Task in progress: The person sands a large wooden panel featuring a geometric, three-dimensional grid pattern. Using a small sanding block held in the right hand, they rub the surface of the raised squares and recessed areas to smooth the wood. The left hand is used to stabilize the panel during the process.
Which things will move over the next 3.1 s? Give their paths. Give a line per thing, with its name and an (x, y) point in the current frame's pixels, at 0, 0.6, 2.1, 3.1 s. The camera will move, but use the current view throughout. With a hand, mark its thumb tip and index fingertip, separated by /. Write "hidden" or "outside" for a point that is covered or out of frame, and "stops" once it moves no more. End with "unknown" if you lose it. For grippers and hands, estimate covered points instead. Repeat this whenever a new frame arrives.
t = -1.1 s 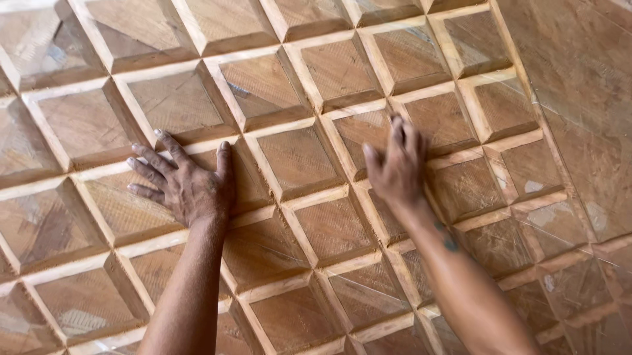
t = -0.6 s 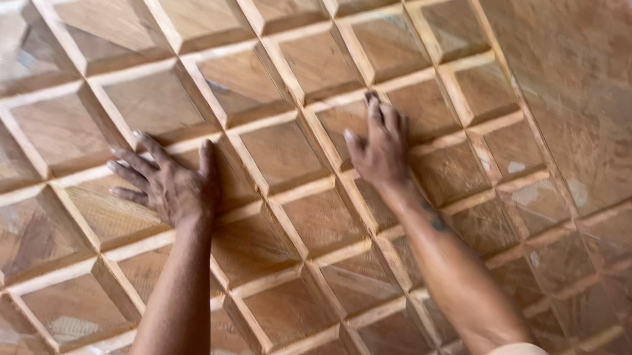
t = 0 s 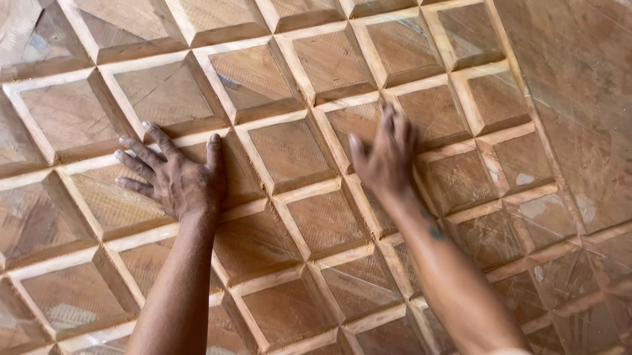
small sanding block: (385, 106) (395, 130) (427, 143) (409, 110)
left hand: (215, 134)/(142, 120) (211, 134)/(138, 123) (230, 151)/(164, 144) (228, 151)/(162, 142)
right hand: (356, 133)/(391, 106) (365, 156)/(397, 120) (420, 136)/(431, 146) (408, 121)/(425, 136)

